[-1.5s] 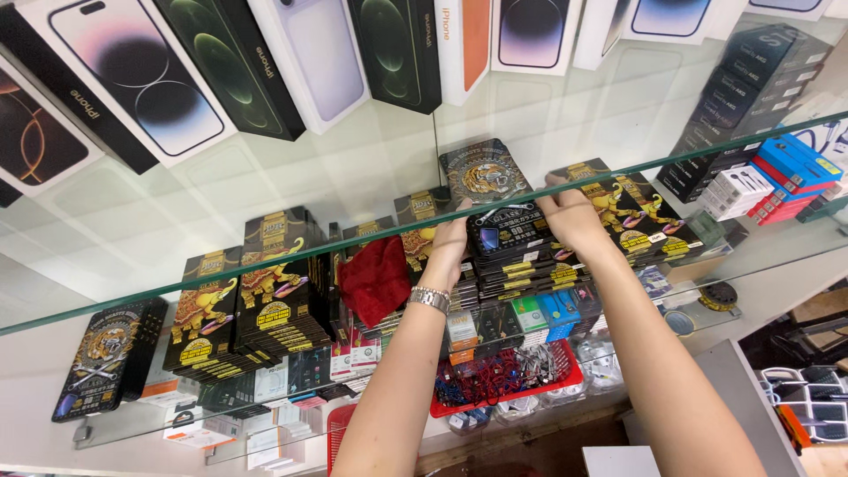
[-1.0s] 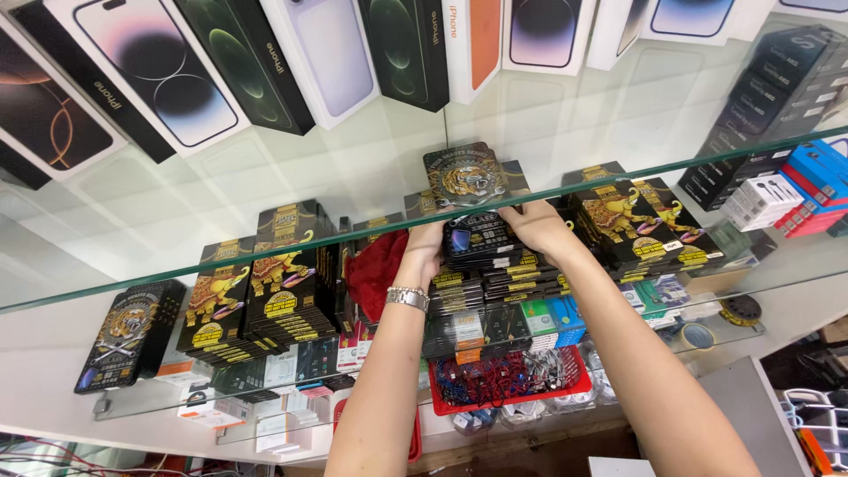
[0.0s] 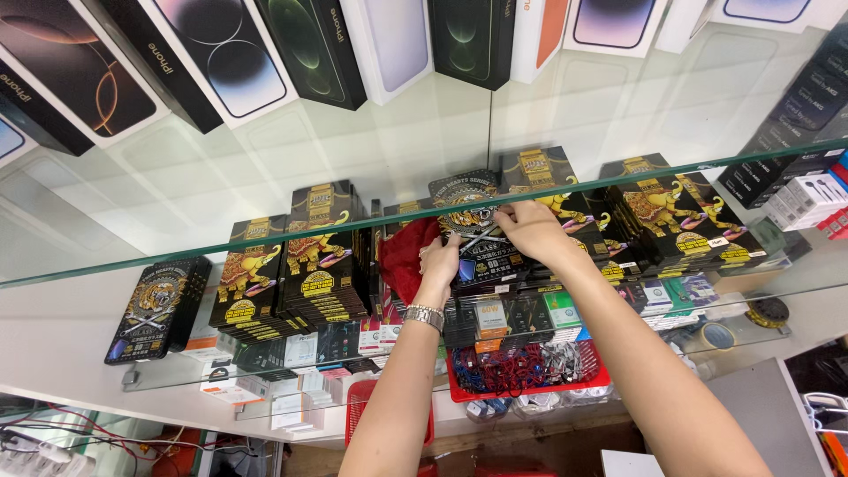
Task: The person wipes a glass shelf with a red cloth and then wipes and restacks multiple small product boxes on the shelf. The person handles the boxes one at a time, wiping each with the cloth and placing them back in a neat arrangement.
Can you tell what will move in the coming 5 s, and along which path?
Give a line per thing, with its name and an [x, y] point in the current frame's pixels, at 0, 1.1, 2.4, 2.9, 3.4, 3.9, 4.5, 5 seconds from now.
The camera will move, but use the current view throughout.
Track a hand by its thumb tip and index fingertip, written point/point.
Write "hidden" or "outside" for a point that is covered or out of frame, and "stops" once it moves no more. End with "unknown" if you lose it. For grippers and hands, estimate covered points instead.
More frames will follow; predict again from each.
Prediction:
red cloth: [404, 256] [609, 210] [689, 213] [724, 229] [675, 236] [729, 283] [692, 228] [491, 217]
black and gold elephant box: [549, 199] [552, 209] [655, 304] [662, 304] [646, 226] [684, 238] [603, 243] [424, 237]
left hand: [457, 235]/[442, 236] [539, 214]/[526, 193] [670, 274]/[669, 238] [673, 285]/[678, 254] [633, 206]/[625, 193] [666, 219]/[647, 207] [569, 212]/[562, 207] [389, 218]/[392, 210]
right hand: [498, 213]/[505, 211] [603, 209]/[657, 175] [690, 230]/[714, 195] [716, 232]/[727, 203] [639, 273]/[665, 236] [741, 267]/[700, 264] [689, 216]/[707, 194] [485, 226]/[495, 196]

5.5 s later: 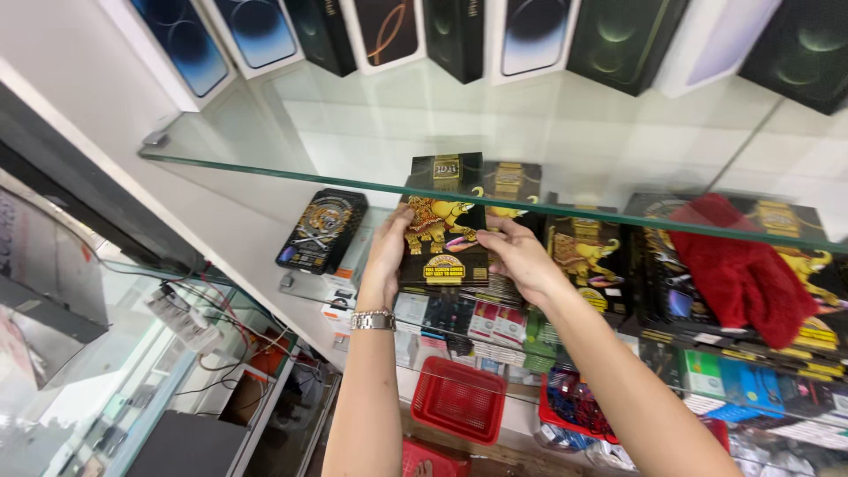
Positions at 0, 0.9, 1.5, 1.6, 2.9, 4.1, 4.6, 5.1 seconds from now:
red cloth: [739, 269] hidden hidden hidden [742, 250] outside outside outside
black and gold elephant box: [444, 223] [352, 273] [376, 248] [377, 247] [363, 244] stops
black and gold elephant box: [799, 252] [799, 252] [799, 252] [799, 252] [799, 252] [799, 252] outside outside
left hand: [405, 213]/[410, 207] [317, 280]/[321, 274] [352, 281]/[357, 285] [353, 281]/[354, 286] [624, 233]/[629, 242] [807, 305]/[774, 256] outside/[829, 243] outside
right hand: [481, 237]/[481, 222] [363, 295]/[364, 296] [358, 287]/[379, 275] [360, 284]/[376, 273] [678, 253]/[744, 204] [831, 301]/outside outside outside

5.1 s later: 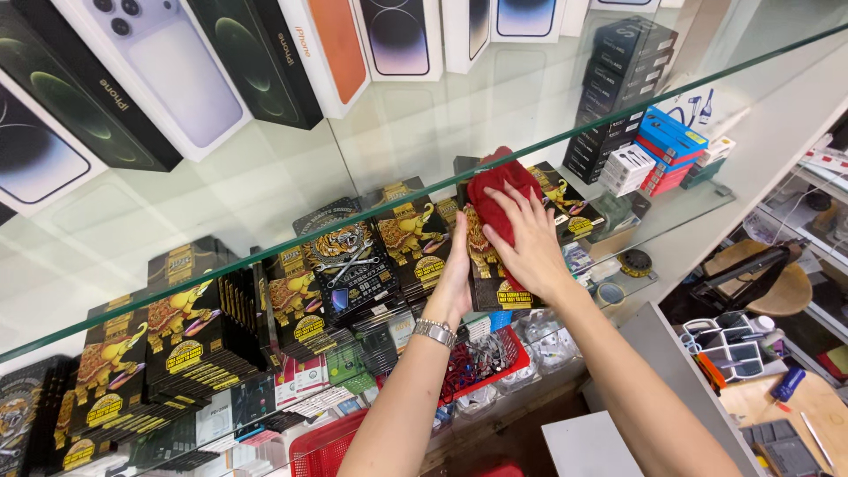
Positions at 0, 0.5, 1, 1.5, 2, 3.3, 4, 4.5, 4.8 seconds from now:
red cloth: [502, 199] [539, 191] [491, 225] [538, 240] [499, 202] [336, 238] hidden hidden hidden
black and gold elephant box: [494, 252] [517, 271] [471, 204] [471, 220] [490, 265] [56, 369] [48, 439] [92, 413] [94, 409]
left hand: [455, 215]/[481, 220] [526, 270]/[527, 249] [450, 200]/[455, 197] [462, 220]/[464, 213] [465, 214]/[471, 216] outside/[33, 369] outside [88, 474]/[101, 470] [83, 462]/[93, 463]
right hand: [475, 245]/[479, 203] [546, 190]/[558, 162] [491, 257]/[491, 223] [540, 277]/[546, 240] [497, 239]/[492, 202] [116, 360]/[124, 340] [91, 451]/[102, 439] [146, 442]/[147, 444] [138, 447]/[140, 443]

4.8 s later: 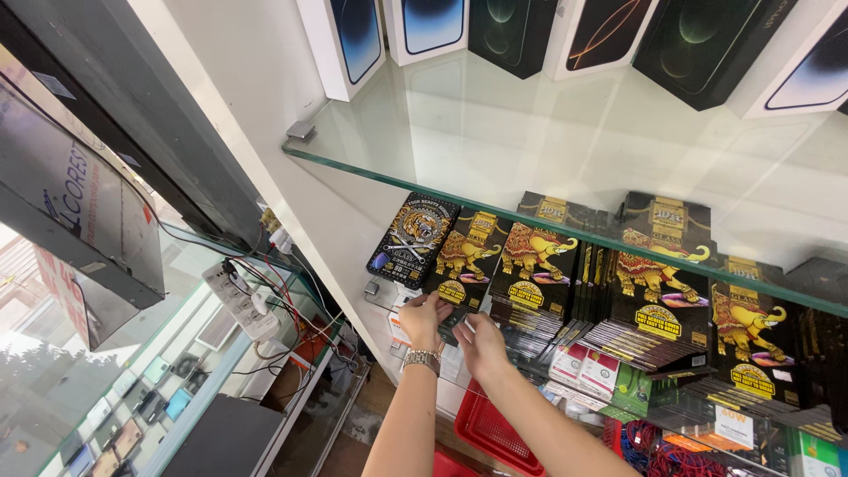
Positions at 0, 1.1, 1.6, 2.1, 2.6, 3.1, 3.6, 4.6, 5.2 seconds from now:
left hand: [434, 292]/[432, 296] outside outside outside outside outside outside outside outside
right hand: [470, 315]/[468, 311] outside outside outside outside outside outside outside outside

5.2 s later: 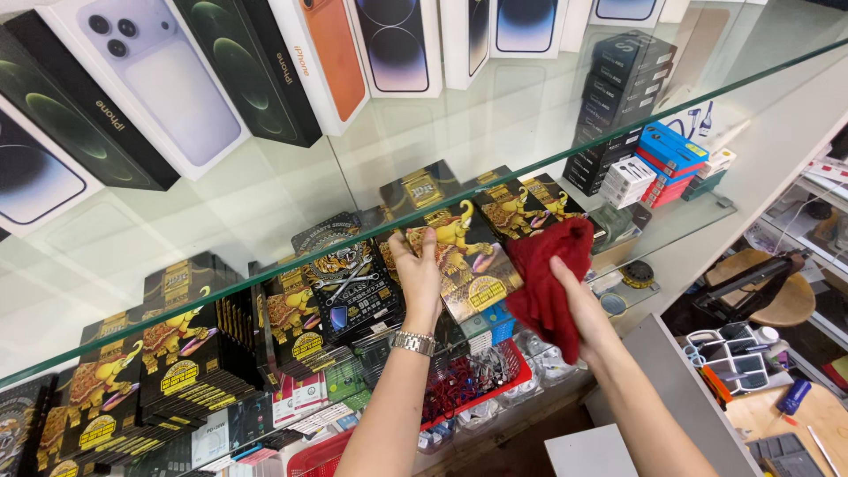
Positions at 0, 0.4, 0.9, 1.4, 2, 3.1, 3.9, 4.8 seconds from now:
red cloth: [550, 281] [505, 249] [418, 241] [421, 251] [421, 251] [421, 251] [421, 251] [464, 255]
black and gold elephant box: [450, 241] [438, 255] [377, 289] [269, 320] [51, 421] [68, 435] [48, 437] [48, 437]
left hand: [430, 230]/[414, 228] [419, 243]/[389, 245] [344, 273]/[334, 264] [210, 332]/[213, 315] outside outside [192, 318]/[209, 328] [400, 275]/[402, 272]
right hand: [549, 260]/[520, 269] [507, 255]/[509, 245] [415, 249]/[422, 233] [282, 305]/[283, 299] [78, 397]/[94, 389] outside/[52, 465] [302, 265]/[309, 227] [451, 261]/[464, 239]

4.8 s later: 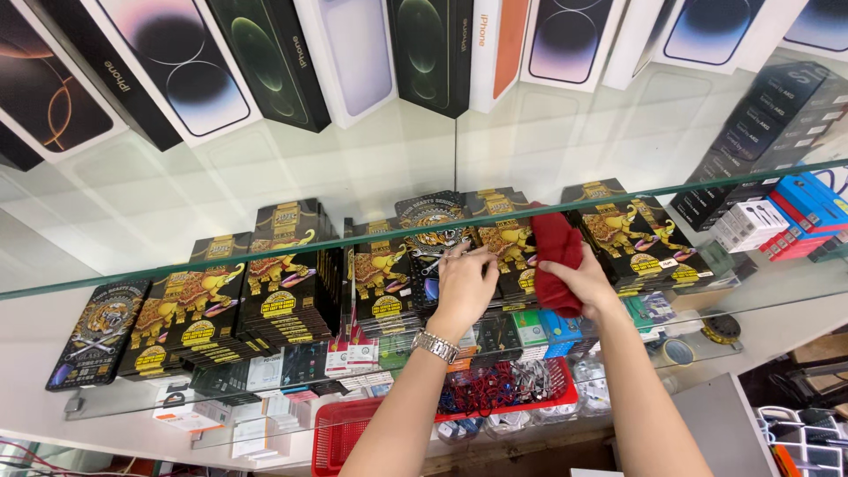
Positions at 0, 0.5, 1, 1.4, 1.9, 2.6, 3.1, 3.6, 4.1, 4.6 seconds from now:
red cloth: [556, 258] [558, 259] [586, 250] [638, 241] [630, 238] [588, 254] [627, 277] [591, 218] [631, 242] [511, 242]
black and gold elephant box: [505, 238] [533, 231] [562, 326] [580, 286] [581, 281] [549, 261] [565, 257] [588, 320] [579, 313] [446, 253]
left hand: [492, 264]/[492, 261] [522, 232]/[537, 231] [576, 316]/[574, 294] [582, 294]/[579, 269] [575, 271]/[578, 258] [532, 238]/[538, 234] [560, 248]/[548, 234] [589, 279]/[591, 272] [579, 302]/[580, 290] [422, 241]/[413, 235]
right hand: [543, 262]/[559, 242] [543, 298]/[559, 255] [600, 236]/[611, 219] [636, 236]/[651, 236] [621, 243]/[647, 221] [596, 266]/[613, 239] [638, 294]/[657, 281] [600, 248]/[615, 210] [641, 241]/[644, 216] [512, 229]/[509, 214]

